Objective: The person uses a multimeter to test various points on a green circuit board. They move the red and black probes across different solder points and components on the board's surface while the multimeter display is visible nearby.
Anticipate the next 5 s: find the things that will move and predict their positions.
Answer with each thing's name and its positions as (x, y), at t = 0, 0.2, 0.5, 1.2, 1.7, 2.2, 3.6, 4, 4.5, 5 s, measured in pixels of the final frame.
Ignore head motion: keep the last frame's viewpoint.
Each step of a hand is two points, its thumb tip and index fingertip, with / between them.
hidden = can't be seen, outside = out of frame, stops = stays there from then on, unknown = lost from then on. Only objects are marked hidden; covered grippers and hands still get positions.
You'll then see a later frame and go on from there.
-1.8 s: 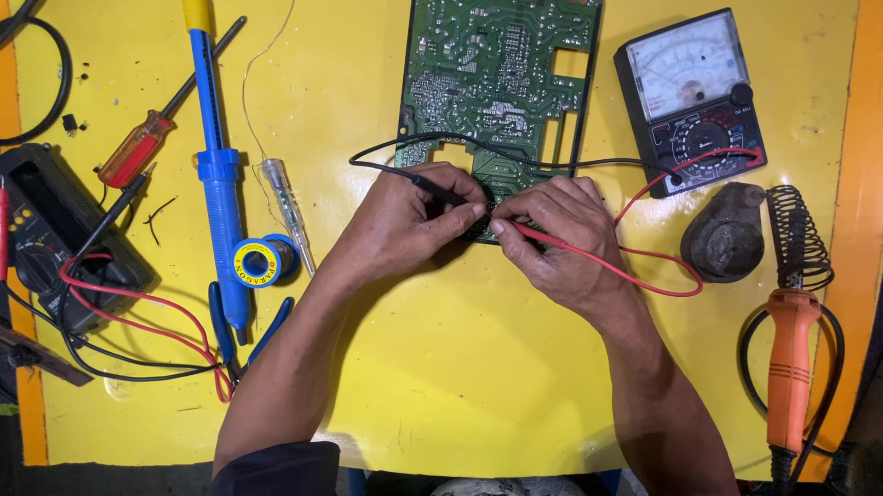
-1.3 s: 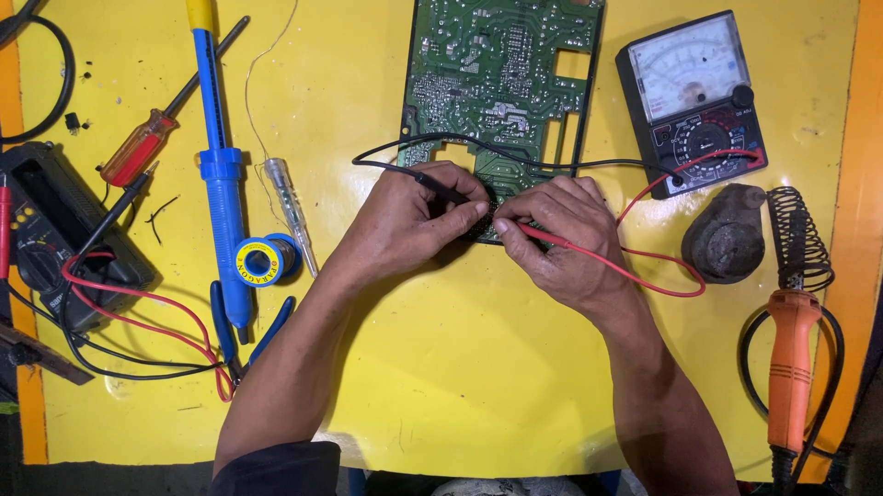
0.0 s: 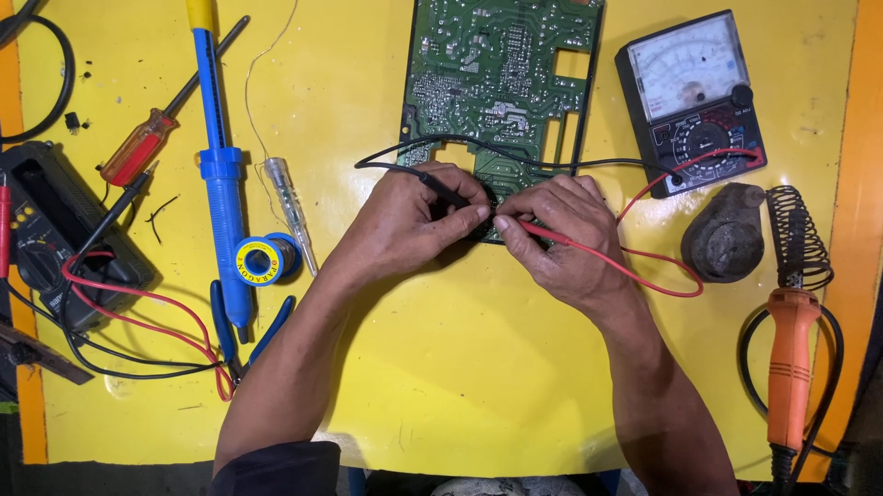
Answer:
black multimeter probe: (440, 189) (440, 187) (442, 189) (439, 189) (440, 187) (438, 186) (438, 168) stops
right hand: (499, 216)/(502, 214) (498, 216)/(503, 216) (496, 219)/(502, 216) (494, 219)/(500, 216) (494, 218)/(500, 215) (496, 217)/(502, 216) (487, 225)/(500, 217) (490, 220)/(500, 213) (489, 228)/(501, 220) (485, 228)/(500, 220)

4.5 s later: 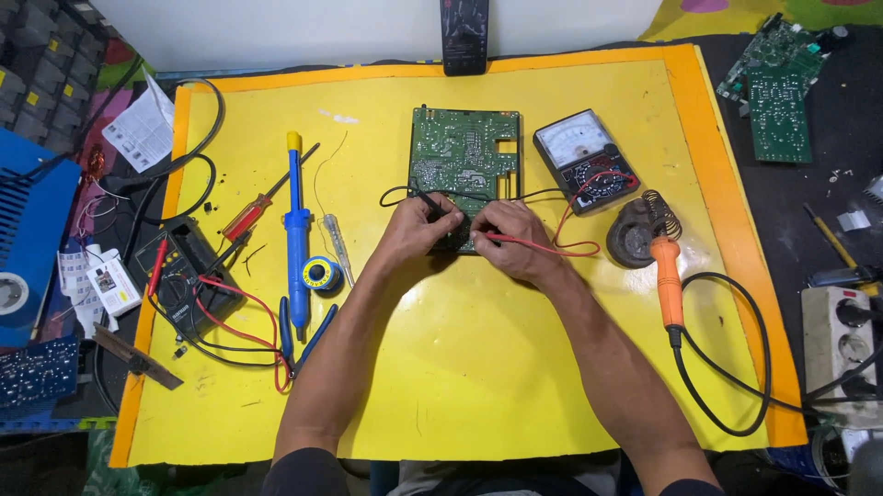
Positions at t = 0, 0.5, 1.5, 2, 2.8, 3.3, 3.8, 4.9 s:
red multimeter probe: (499, 237) (498, 238) (501, 237) (502, 238) (505, 236) (501, 231) (480, 245) (494, 240)
left hand: (461, 219)/(463, 218) (459, 217)/(460, 217) (457, 218)/(459, 219) (459, 216)/(459, 217) (461, 205)/(461, 207) (445, 211)/(446, 213) (440, 216)/(440, 217) (454, 214)/(453, 216)

